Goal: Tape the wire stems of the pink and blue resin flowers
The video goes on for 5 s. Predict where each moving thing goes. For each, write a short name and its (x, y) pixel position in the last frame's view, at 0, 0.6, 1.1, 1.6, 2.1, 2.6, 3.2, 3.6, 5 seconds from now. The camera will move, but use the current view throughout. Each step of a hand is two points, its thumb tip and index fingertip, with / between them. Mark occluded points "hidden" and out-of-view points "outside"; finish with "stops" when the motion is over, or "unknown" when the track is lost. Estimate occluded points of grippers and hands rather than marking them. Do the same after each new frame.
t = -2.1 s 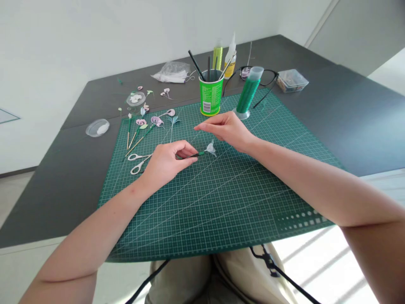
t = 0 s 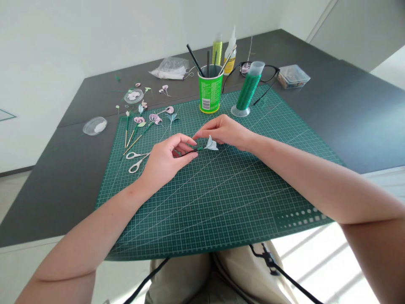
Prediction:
pale blue flower on a dark stem wrapped in green: (202, 149) (185, 128) (188, 135) (202, 153) (204, 155) (205, 152) (186, 127) (181, 122) (186, 129)
left hand: (197, 154)/(195, 149) (187, 138)/(182, 134) (184, 142)/(183, 140) (196, 157)/(196, 158) (198, 159)/(196, 160) (197, 156)/(197, 157) (185, 136)/(184, 134) (185, 131)/(182, 132) (186, 135)/(187, 136)
right hand: (196, 134)/(194, 140) (194, 137)/(194, 144) (203, 154)/(203, 160) (203, 139)/(192, 143) (199, 116)/(189, 128) (199, 117)/(191, 135) (198, 120)/(198, 144) (217, 101)/(212, 118) (194, 138)/(184, 131)

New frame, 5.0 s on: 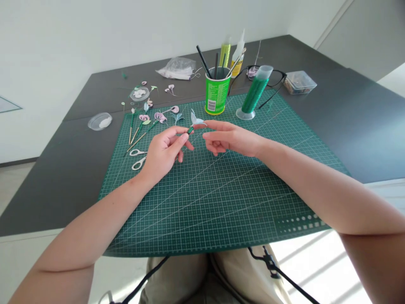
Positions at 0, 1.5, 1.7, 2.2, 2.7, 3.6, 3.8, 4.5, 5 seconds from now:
pale blue flower on a dark stem wrapped in green: (192, 128) (214, 166) stops
left hand: (191, 135)/(192, 136) (208, 169)/(209, 177) (209, 169)/(210, 178) (209, 165)/(208, 180) (209, 166)/(207, 180) (211, 171)/(208, 178) (209, 166)/(207, 179) (208, 173)/(209, 176) (209, 172)/(206, 172)
right hand: (199, 137)/(189, 131) (200, 129)/(193, 134) (199, 132)/(192, 136) (200, 139)/(191, 132) (199, 141)/(190, 140) (200, 133)/(192, 137) (203, 131)/(191, 134) (199, 139)/(191, 143) (198, 143)/(199, 150)

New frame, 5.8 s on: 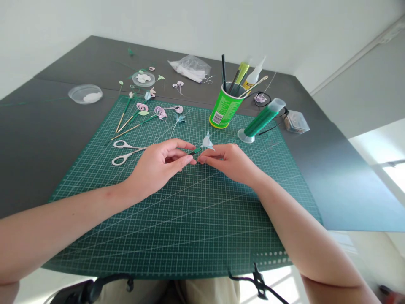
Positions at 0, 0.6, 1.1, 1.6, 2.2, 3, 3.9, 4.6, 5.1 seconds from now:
pale blue flower on a dark stem wrapped in green: (198, 150) (198, 149) (195, 149) (191, 145) (204, 177) (209, 180) (197, 153) (193, 147) (197, 166)
left hand: (192, 157)/(194, 153) (192, 157)/(194, 152) (193, 157)/(193, 154) (189, 153)/(189, 150) (197, 181)/(201, 182) (202, 187)/(198, 186) (193, 160)/(188, 159) (188, 152)/(191, 152) (190, 166)/(193, 171)
right hand: (199, 159)/(201, 166) (206, 146)/(206, 145) (203, 154)/(193, 147) (196, 162)/(190, 164) (203, 153)/(196, 159) (200, 150)/(194, 155) (197, 159)/(208, 169) (197, 180)/(193, 183) (202, 181)/(194, 182)

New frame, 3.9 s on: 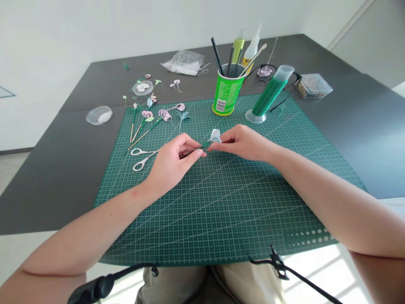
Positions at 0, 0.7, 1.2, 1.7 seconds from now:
pale blue flower on a dark stem wrapped in green: (206, 143) (201, 138) (209, 156) (212, 160)
left hand: (203, 151)/(199, 151) (197, 145)/(200, 143) (203, 158)/(206, 162) (207, 164)/(210, 168)
right hand: (207, 149)/(221, 157) (211, 169)/(208, 173) (216, 168)/(209, 172) (209, 144)/(205, 149)

